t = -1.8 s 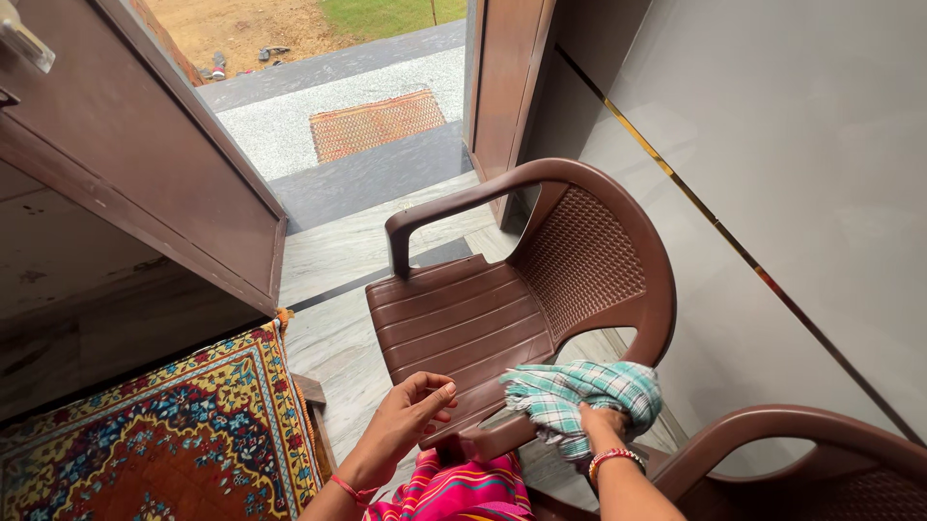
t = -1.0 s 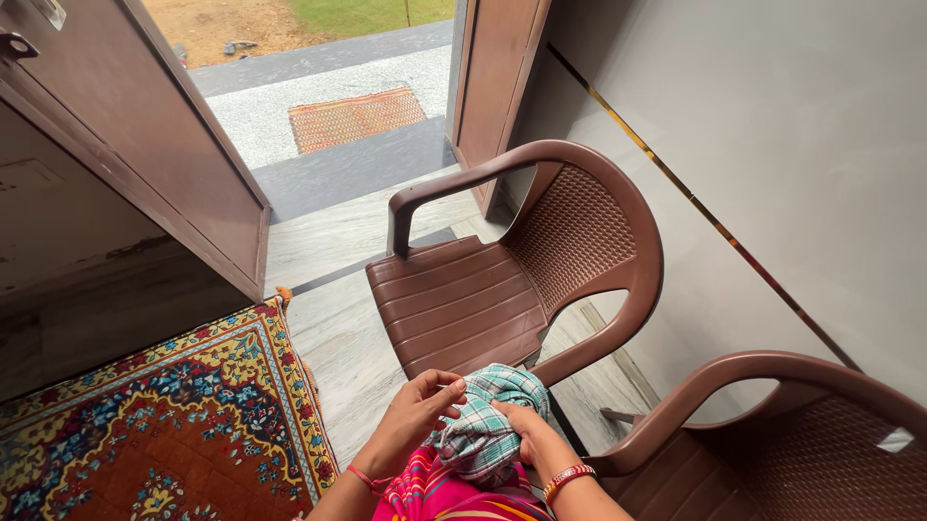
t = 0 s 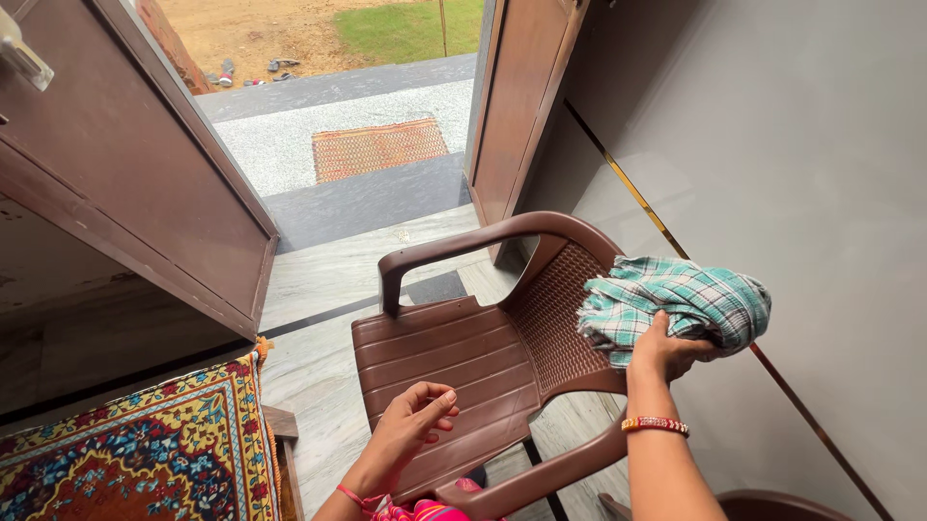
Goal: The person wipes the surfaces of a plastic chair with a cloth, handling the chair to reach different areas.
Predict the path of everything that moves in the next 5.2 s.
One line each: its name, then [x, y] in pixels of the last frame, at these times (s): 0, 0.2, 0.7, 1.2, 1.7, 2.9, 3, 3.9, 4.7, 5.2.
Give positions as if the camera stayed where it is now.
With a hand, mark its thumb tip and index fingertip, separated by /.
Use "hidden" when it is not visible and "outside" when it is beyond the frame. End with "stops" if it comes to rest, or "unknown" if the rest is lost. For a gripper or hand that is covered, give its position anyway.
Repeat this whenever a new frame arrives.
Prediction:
teal checked cloth: [678, 307] [643, 299] [614, 252] [558, 222] [497, 234] [383, 437] [380, 434] outside outside outside
left hand: [449, 394]/[453, 398] [461, 383]/[463, 390] [469, 385]/[468, 393] [447, 425]/[448, 433] [439, 472]/[437, 475] [417, 494]/[411, 487] [397, 499]/[379, 478] outside/[377, 491] outside/[328, 519] [286, 517]/[320, 499]
right hand: [658, 312]/[721, 346] [640, 296]/[682, 317] [605, 249]/[641, 248] [545, 230]/[575, 214] [487, 252]/[501, 223] [403, 437]/[394, 392] [400, 445]/[396, 392] outside/[410, 497] [521, 504]/[518, 456] outside/[513, 482]

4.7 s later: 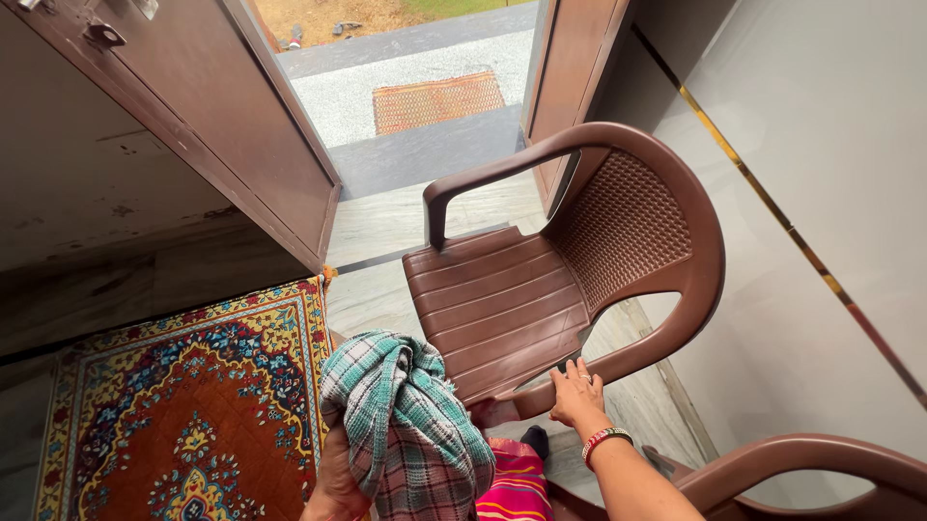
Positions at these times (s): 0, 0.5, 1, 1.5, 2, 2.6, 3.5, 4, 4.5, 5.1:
teal checked cloth: [406, 423] [404, 408] [413, 394] [444, 394] [440, 342] [530, 282] [615, 330] [613, 188] [626, 292] [600, 175]
left hand: [348, 404]/[385, 395] [351, 386]/[378, 378] [376, 364]/[397, 356] [414, 354]/[442, 353] [413, 319]/[440, 310] [546, 280]/[552, 266] [526, 261]/[523, 266] [532, 269]/[530, 275] [516, 280]/[512, 285] [519, 288]/[515, 294]
right hand: [557, 411]/[555, 371] [550, 429]/[550, 393] [520, 417]/[536, 393] [485, 351]/[452, 353] [452, 365]/[482, 307] [539, 298]/[560, 268] [610, 339]/[623, 299] [593, 211]/[634, 181] [621, 301]/[619, 262] [591, 202]/[609, 153]

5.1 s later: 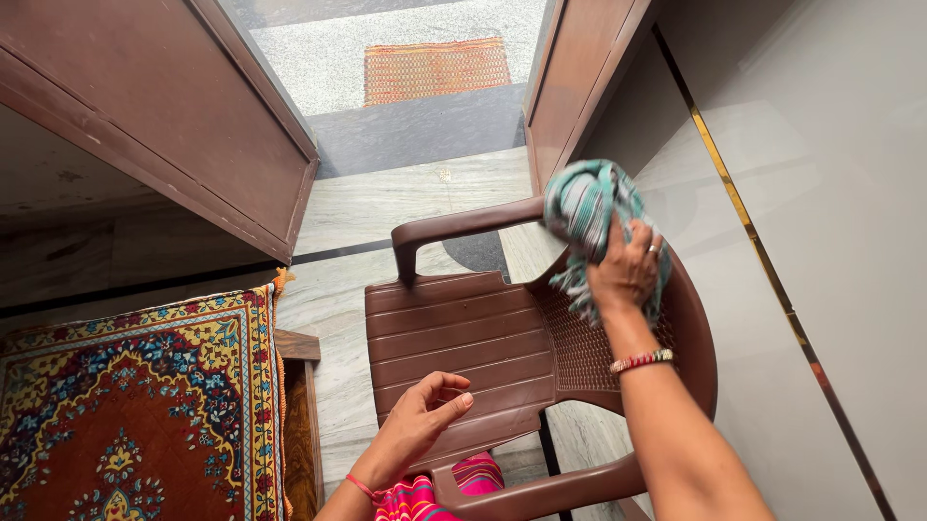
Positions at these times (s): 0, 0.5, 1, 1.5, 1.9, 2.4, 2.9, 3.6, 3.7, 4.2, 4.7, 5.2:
teal checked cloth: [601, 229] [576, 293] [552, 369] [599, 243] [548, 305] [545, 343] [551, 399] [452, 439] [422, 460] [247, 517] outside outside
left hand: [470, 398]/[468, 389] [449, 408]/[449, 401] [468, 393]/[466, 388] [464, 403]/[461, 397] [451, 409]/[446, 403] [444, 413]/[439, 406] [430, 426]/[428, 418] [345, 460]/[350, 434] [305, 448]/[297, 414] outside [226, 459]/[192, 378] outside
right hand: [585, 256]/[616, 206] [585, 317]/[568, 272] [559, 361]/[569, 336] [582, 274]/[600, 240] [556, 317]/[547, 300] [545, 343]/[544, 339] [553, 399]/[559, 390] [507, 484]/[479, 480] outside outside outside outside

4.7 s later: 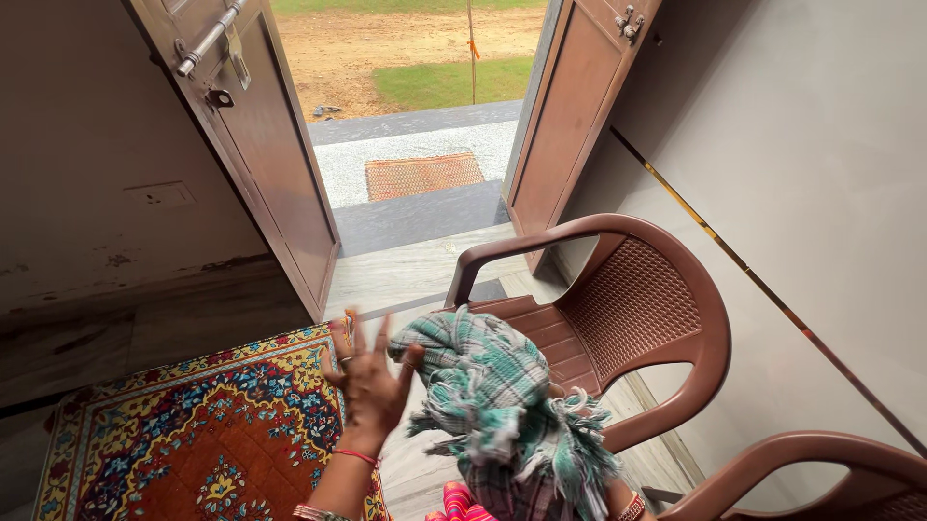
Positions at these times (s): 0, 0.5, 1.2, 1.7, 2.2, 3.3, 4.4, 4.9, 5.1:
teal checked cloth: [500, 405] [508, 396] [509, 418] [509, 410] [521, 416] [460, 344] [617, 292] [710, 263] [714, 272]
left hand: [421, 351]/[381, 313] [552, 420]/[509, 325] [429, 376]/[396, 331] [533, 427]/[512, 333] [509, 423]/[494, 346] [475, 336]/[451, 319] [618, 332]/[616, 288] [522, 289]/[516, 250] [496, 288]/[485, 255]
right hand: [535, 429]/[507, 417] [536, 432]/[506, 414] [539, 437]/[508, 410] [536, 429]/[505, 394] [550, 447]/[517, 405] [516, 388]/[523, 355] [634, 284]/[596, 275] [693, 268]/[731, 259] [687, 282]/[736, 276]

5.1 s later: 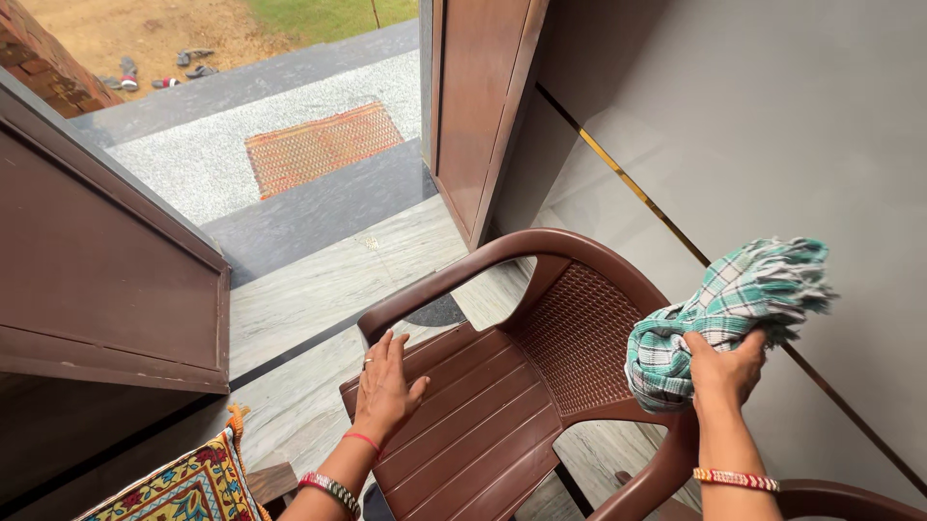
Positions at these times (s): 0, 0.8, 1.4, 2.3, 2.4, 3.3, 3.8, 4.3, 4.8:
teal checked cloth: [720, 318] [612, 277] [556, 260] [416, 312] [421, 313] [525, 258] [438, 299] [381, 333] [317, 353]
left hand: [425, 381]/[402, 333] [429, 378]/[388, 316] [427, 383]/[388, 316] [416, 365]/[396, 318] [419, 370]/[396, 317] [435, 372]/[397, 311] [432, 371]/[397, 311] [366, 335]/[356, 325] [312, 350]/[279, 349]
right hand: [684, 336]/[750, 320] [593, 283]/[626, 249] [535, 269]/[542, 245] [419, 330]/[416, 297] [430, 328]/[427, 297] [508, 276]/[514, 240] [437, 318]/[434, 285] [383, 355]/[375, 323] [404, 299]/[404, 269]

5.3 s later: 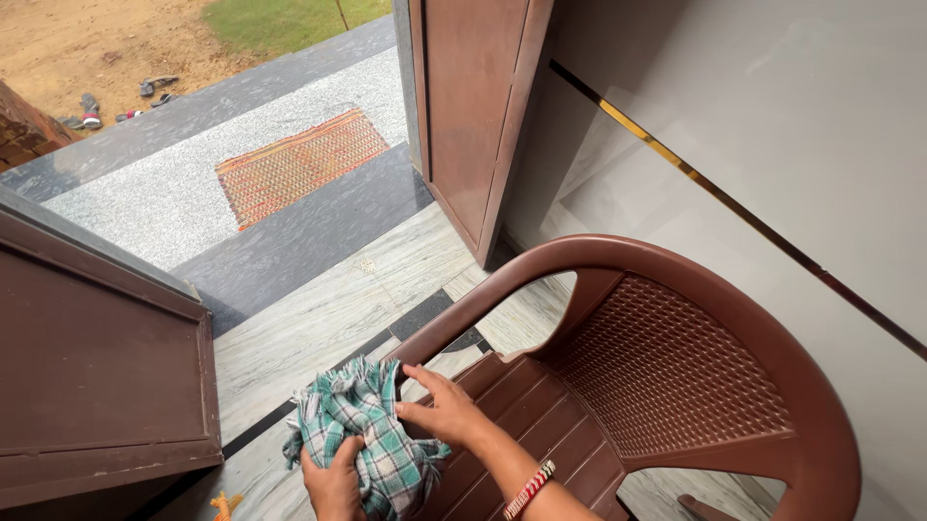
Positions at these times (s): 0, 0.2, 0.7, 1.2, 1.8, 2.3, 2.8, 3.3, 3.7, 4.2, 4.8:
teal checked cloth: [362, 434] [399, 454] [576, 517] outside outside outside outside outside outside [831, 375] [780, 363]
left hand: [358, 440]/[325, 431] [401, 481]/[394, 467] outside/[546, 479] outside outside outside outside outside outside outside outside
right hand: [400, 411]/[409, 368] [426, 468]/[439, 419] outside/[615, 506] outside outside outside outside outside outside [827, 432]/[888, 341] [746, 425]/[792, 352]

